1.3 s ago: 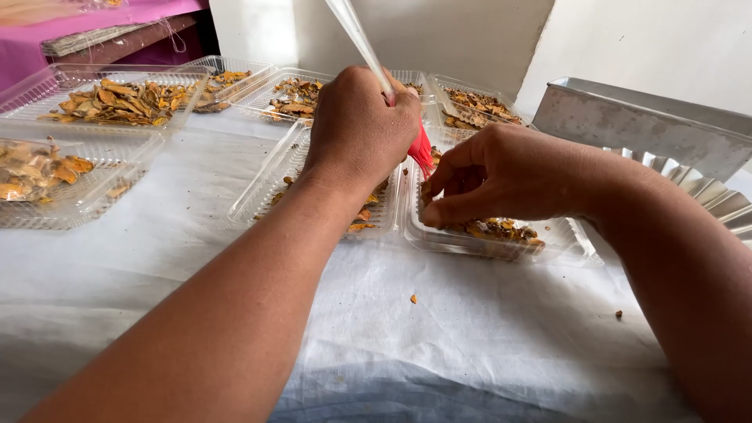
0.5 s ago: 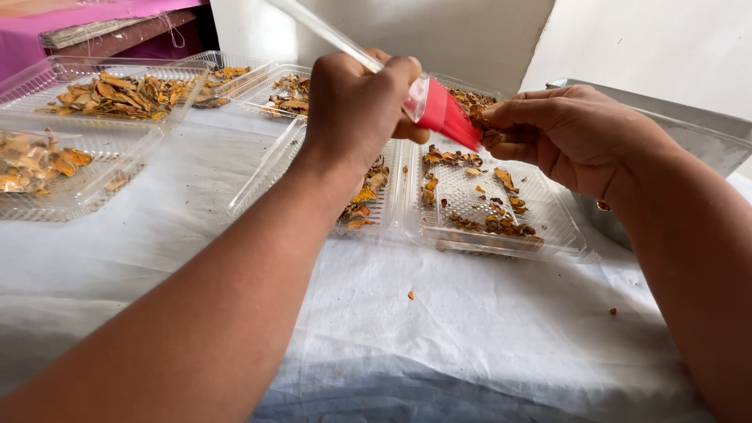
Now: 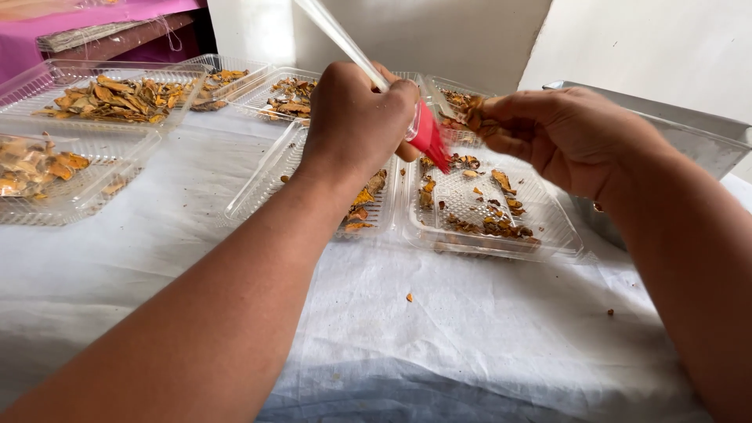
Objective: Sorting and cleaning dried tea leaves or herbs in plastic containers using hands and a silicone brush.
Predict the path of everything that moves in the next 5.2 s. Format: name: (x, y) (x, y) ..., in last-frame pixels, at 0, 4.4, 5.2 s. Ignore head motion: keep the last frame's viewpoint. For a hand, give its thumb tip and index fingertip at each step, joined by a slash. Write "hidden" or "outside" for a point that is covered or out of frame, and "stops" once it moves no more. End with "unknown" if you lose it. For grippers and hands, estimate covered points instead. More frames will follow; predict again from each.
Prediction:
red silicone brush with clear handle: (378, 80) (361, 51) (377, 74)
left hand: (406, 95)/(411, 112) (386, 39)/(401, 60) (399, 66)/(407, 91)
right hand: (493, 107)/(485, 110) (636, 84)/(606, 66) (423, 210)/(432, 155)

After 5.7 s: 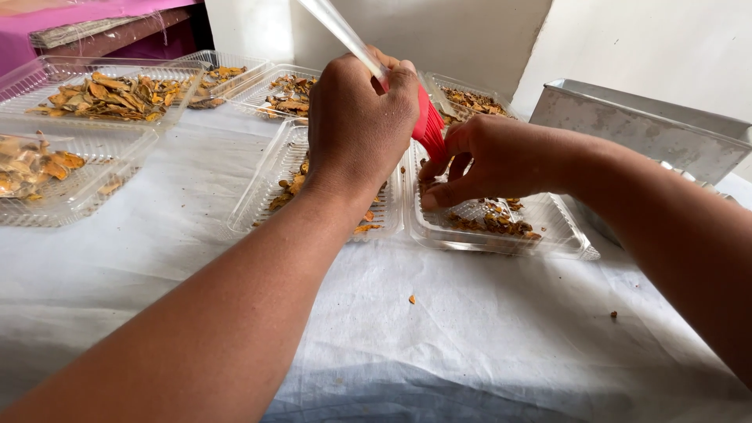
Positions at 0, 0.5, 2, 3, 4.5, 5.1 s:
red silicone brush with clear handle: (378, 73) (373, 59) (407, 81) (416, 90) (395, 75) (394, 77)
pinch of dried orange-brown herb slices: (428, 184) (440, 154) (570, 63) (636, 191) stops
small bunch of dried orange herb slices: hidden hidden hidden (466, 154) (466, 154) (454, 172)
left hand: (401, 66)/(408, 88) (400, 46)/(414, 73) (429, 100)/(399, 136) (435, 99)/(419, 129) (414, 84)/(419, 107) (413, 88)/(416, 113)
right hand: (426, 206)/(424, 192) (447, 159)/(444, 171) (577, 70)/(566, 67) (620, 165)/(630, 166) (433, 223)/(453, 147) (459, 188)/(487, 190)

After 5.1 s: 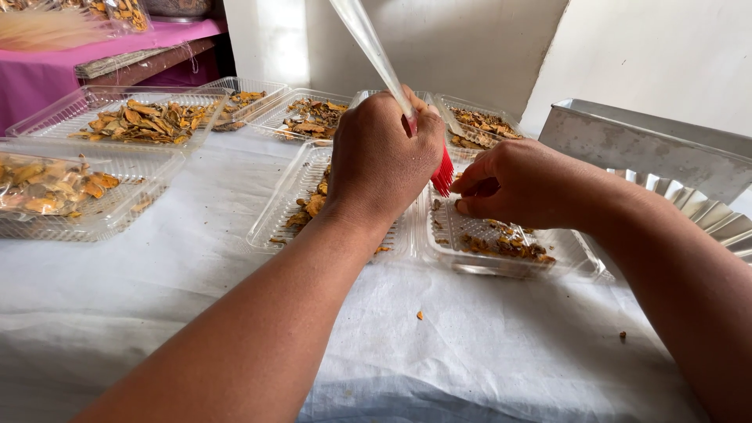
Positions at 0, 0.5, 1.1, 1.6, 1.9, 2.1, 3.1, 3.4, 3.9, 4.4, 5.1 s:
red silicone brush with clear handle: (403, 103) (396, 99) (402, 100) (403, 100) (398, 99) (397, 97) (405, 102) (404, 103) (402, 104) (410, 104) (426, 107)
small bunch of dried orange herb slices: (461, 192) (459, 184) (475, 114) (654, 91) (661, 202) hidden hidden hidden hidden hidden hidden
left hand: (421, 114)/(424, 136) (422, 104)/(432, 127) (428, 98)/(435, 120) (425, 102)/(430, 125) (419, 98)/(423, 122) (419, 93)/(424, 117) (422, 117)/(423, 127) (420, 112)/(422, 122) (415, 111)/(418, 128) (424, 115)/(420, 131) (438, 120)/(430, 135)
right hand: (466, 206)/(494, 208) (465, 176)/(460, 184) (490, 118)/(483, 117) (667, 88)/(656, 78) (674, 200)/(666, 197) (657, 201)/(662, 201) (446, 213)/(449, 165) (443, 209)/(447, 169) (470, 219)/(449, 219) (519, 202)/(476, 201) (503, 204)/(496, 196)

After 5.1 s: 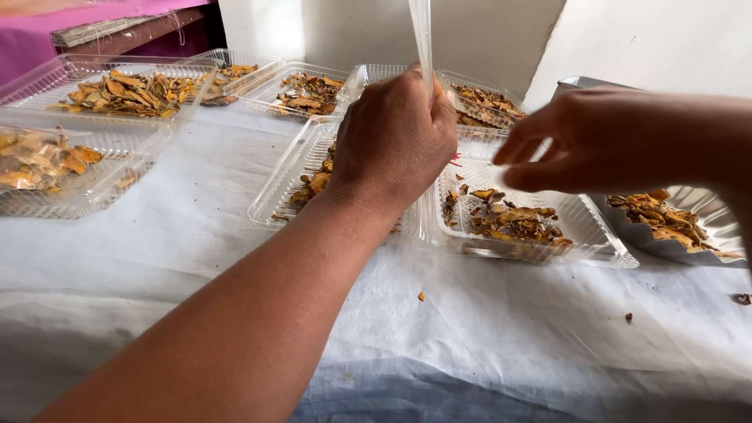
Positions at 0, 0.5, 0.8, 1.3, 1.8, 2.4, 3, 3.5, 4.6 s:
few dried orange herb slices: hidden hidden hidden (501, 205) (497, 200) (508, 101) (632, 96) hidden hidden
small clump of dried brown herb bits: hidden hidden hidden hidden hidden (480, 208) (480, 208) (480, 208) (522, 108)
left hand: (441, 91)/(431, 109) (438, 97)/(424, 109) (435, 94)/(426, 111) (443, 91)/(431, 108) (444, 86)/(436, 108) (462, 69)/(460, 95) (457, 90)/(452, 116) (450, 86)/(438, 122) (475, 72)/(468, 102)
right hand: (507, 183)/(499, 174) (455, 225)/(452, 227) (504, 210)/(483, 200) (521, 237)/(489, 206) (500, 194)/(489, 199) (519, 106)/(501, 104) (646, 89)/(628, 82) (467, 225)/(457, 187) (525, 97)/(521, 90)

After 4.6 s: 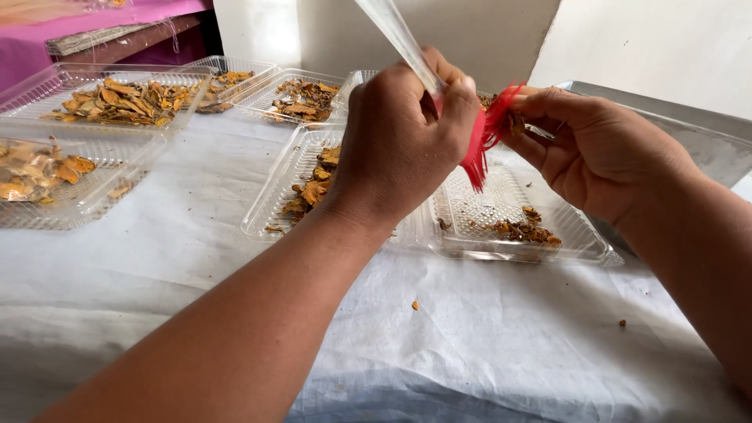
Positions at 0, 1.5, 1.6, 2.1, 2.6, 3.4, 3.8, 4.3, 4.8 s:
red silicone brush with clear handle: (432, 85) (443, 107) (445, 107) (442, 109) (434, 101) (422, 98) stops
bunch of dried herb fragments: (525, 230) (519, 237) (519, 237) (496, 234) (487, 229) hidden hidden (486, 236) (485, 227)
left hand: (465, 83)/(459, 112) (449, 121)/(434, 148) (450, 122)/(436, 148) (443, 129)/(430, 144) (438, 118)/(425, 143) (427, 111)/(416, 120) (424, 113)/(414, 124) stops
right hand: (516, 106)/(512, 99) (554, 256)/(515, 215) (549, 252)/(515, 224) (510, 221)/(486, 227) (511, 253)/(462, 228) (430, 227)/(440, 219) (457, 217)/(442, 217) (473, 219)/(461, 227) (509, 240)/(466, 236)

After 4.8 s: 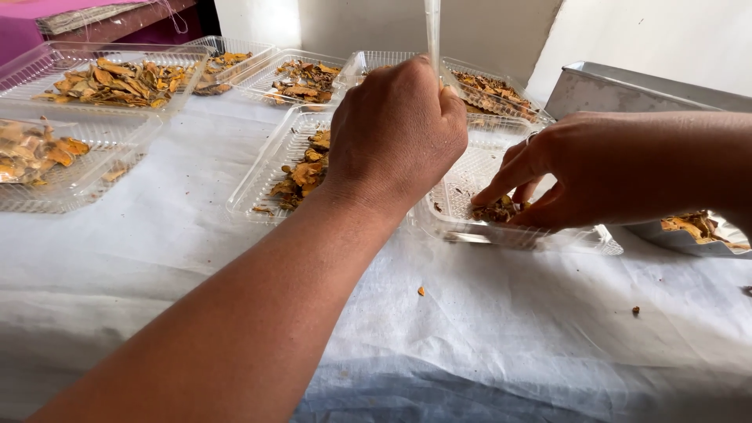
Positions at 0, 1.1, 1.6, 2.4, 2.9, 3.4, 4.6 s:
red silicone brush with clear handle: (435, 73) (419, 42) (424, 57) (423, 69) (423, 68) (427, 70) (424, 83)
bunch of dried herb fragments: (498, 210) (496, 110) (551, 66) (708, 169) hidden hidden hidden
left hand: (439, 91)/(423, 106) (451, 28)/(454, 60) (441, 55)/(443, 82) (436, 72)/(421, 104) (434, 71)/(416, 104) (440, 73)/(417, 106) (436, 86)/(418, 122)
right hand: (520, 225)/(474, 221) (509, 94)/(498, 94) (568, 57)/(552, 55) (700, 168)/(700, 157) unknown

